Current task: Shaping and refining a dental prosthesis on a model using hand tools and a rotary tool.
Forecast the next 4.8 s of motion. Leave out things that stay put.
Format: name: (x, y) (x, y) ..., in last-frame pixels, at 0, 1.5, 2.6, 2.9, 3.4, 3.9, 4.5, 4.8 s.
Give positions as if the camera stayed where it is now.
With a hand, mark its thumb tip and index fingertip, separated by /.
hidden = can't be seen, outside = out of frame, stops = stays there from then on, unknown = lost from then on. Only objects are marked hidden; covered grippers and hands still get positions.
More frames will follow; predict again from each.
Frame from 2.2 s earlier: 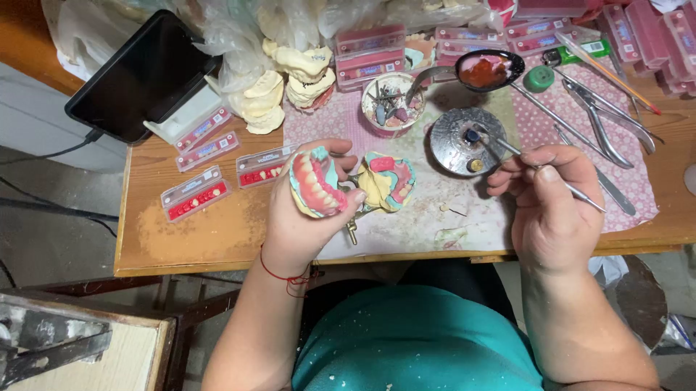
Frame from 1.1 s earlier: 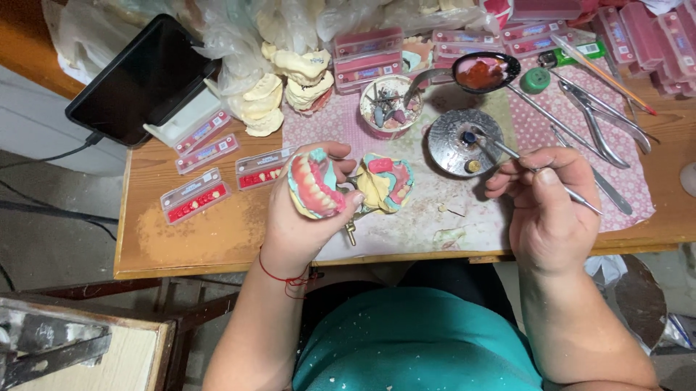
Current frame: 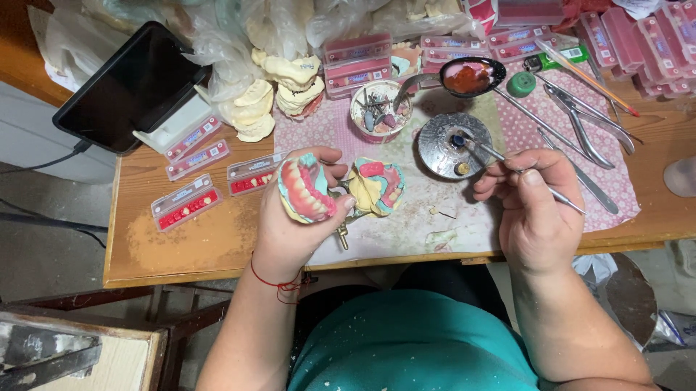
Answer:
metal wax knife: (520, 173) (421, 235) (417, 233) (418, 237) (433, 248) (542, 162) (552, 130) (457, 230)
right hand: (522, 172)/(514, 166) (425, 258)/(405, 235) (421, 262)/(404, 235) (420, 261)/(403, 239) (431, 261)/(410, 242) (552, 157)/(540, 150) (574, 125)/(543, 112) (459, 238)/(443, 222)

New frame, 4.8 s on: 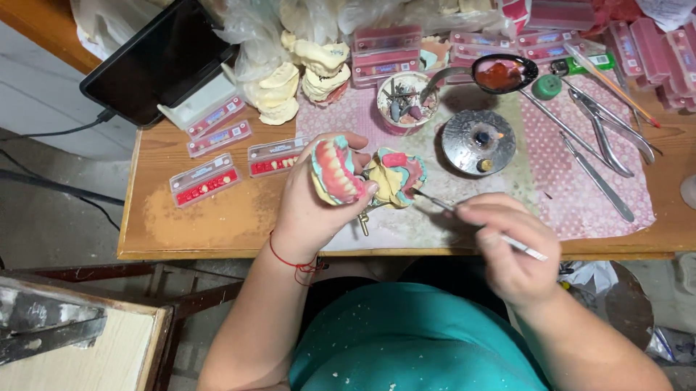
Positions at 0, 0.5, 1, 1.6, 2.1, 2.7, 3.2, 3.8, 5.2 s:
metal wax knife: (478, 224) (459, 241) (459, 240) (451, 238) (450, 237) (459, 237) (471, 235) (479, 227) (486, 209)
right hand: (481, 231)/(464, 215) (458, 255)/(439, 236) (454, 256)/(439, 229) (443, 257)/(434, 227) (441, 259)/(432, 232) (461, 249)/(439, 231) (471, 244)/(451, 230) (487, 226)/(468, 220) (497, 205)/(474, 201)

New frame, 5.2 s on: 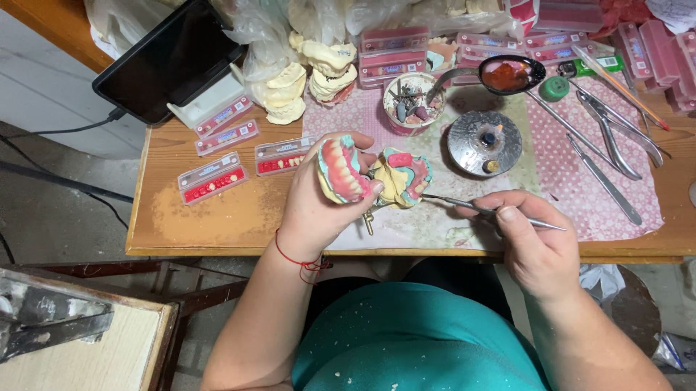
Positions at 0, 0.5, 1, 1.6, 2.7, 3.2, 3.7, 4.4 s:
metal wax knife: (492, 213) (492, 214) (488, 216) (490, 216) (537, 196) (618, 123) (636, 158) (558, 167)
left hand: (379, 187)/(369, 155) (378, 186)/(368, 157) (380, 186)/(370, 157) (380, 186)/(370, 158) (380, 189)/(370, 160) (379, 190)/(367, 156) (371, 185)/(361, 156) (359, 178)/(358, 156)
right hand: (503, 209)/(480, 204) (506, 209)/(484, 204) (499, 210)/(474, 209) (498, 210)/(476, 207) (553, 200)/(527, 184) (613, 118)/(595, 108) (611, 188)/(606, 119) (456, 212)/(454, 201)

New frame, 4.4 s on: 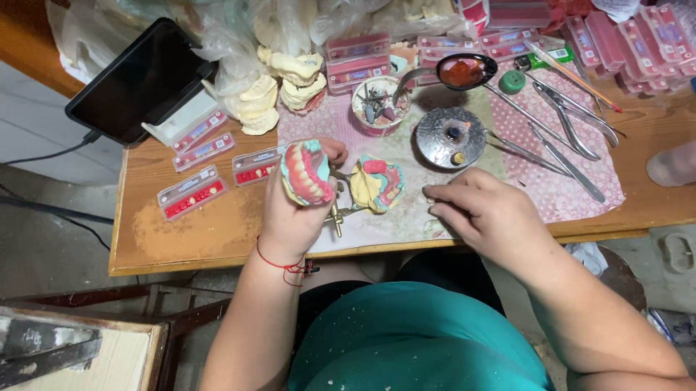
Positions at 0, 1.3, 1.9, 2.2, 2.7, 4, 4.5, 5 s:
small artificial tooth: (430, 200) (513, 166) (517, 174) (472, 198) (392, 199) (383, 205) stops
left hand: (336, 179)/(333, 157) (338, 177)/(335, 159) (338, 179)/(334, 162) (337, 181)/(338, 160) (328, 193)/(334, 156) (332, 187)/(336, 153) (329, 191)/(336, 154) (327, 193)/(336, 153)
right hand: (434, 205)/(431, 194) (517, 167)/(523, 173) (520, 178)/(519, 169) (475, 198)/(473, 180) (395, 200)/(394, 189) (384, 209)/(380, 199) stops

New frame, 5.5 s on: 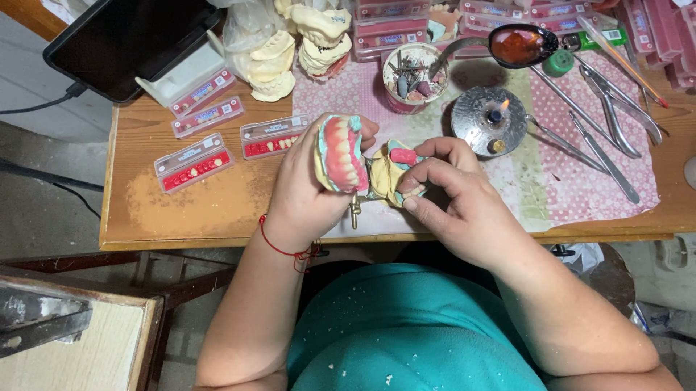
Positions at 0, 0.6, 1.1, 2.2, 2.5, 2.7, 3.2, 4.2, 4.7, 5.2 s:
hinged articulator with denture models: (364, 166) (363, 167) (364, 168) (365, 167) (365, 167) (364, 168) (362, 168) (360, 159) (356, 157) (359, 152)
small artificial tooth: (408, 194) (407, 195) hidden hidden hidden (407, 196) (406, 196) (392, 205) stops
left hand: (348, 174)/(361, 135) (350, 174)/(363, 135) (349, 174)/(362, 135) (351, 173)/(363, 135) (349, 175)/(364, 134) (347, 175)/(362, 134) (350, 172)/(364, 133) (366, 147)/(373, 105) (382, 224)/(385, 205) (384, 209)/(388, 199)
right hand: (406, 201)/(403, 187) (405, 200)/(404, 189) (406, 198)/(405, 192) (406, 198)/(403, 191) (406, 196)/(403, 189) (411, 204)/(408, 188) (415, 202)/(411, 185) (409, 224)/(421, 136) (397, 217)/(413, 132) (397, 215)/(412, 134)

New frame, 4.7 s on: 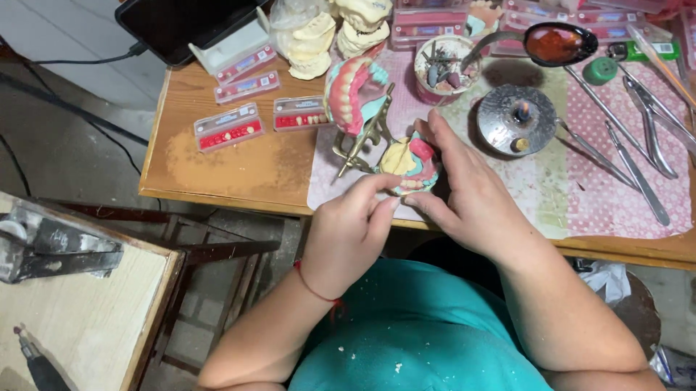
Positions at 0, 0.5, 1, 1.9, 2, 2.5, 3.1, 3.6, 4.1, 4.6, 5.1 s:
hinged articulator with denture models: (375, 133) (379, 129) (380, 127) (380, 128) (381, 127) (379, 127) (380, 128) (381, 129) (376, 134) (379, 137) (413, 149)
metal wax knife: (595, 155) (595, 155) (595, 155) (595, 155) (595, 155) (595, 155) (595, 155) (595, 155) (587, 151) (616, 146) (606, 145)
left hand: (391, 202)/(397, 184) (396, 189)/(401, 180) (393, 186)/(397, 184) (397, 192)/(407, 180) (396, 191)/(407, 179) (399, 190)/(405, 179) (400, 190)/(405, 180) (344, 194)/(334, 180) (390, 155)/(337, 53) (394, 129)/(355, 65) (434, 118)/(437, 68)
right hand: (407, 197)/(434, 115) (407, 196)/(433, 118) (410, 196)/(437, 117) (406, 195)/(435, 115) (406, 195)/(435, 115) (408, 194)/(434, 117) (407, 195)/(434, 117) (439, 194)/(464, 126) (595, 168)/(616, 158) (578, 175)/(637, 138) (602, 132)/(580, 123)

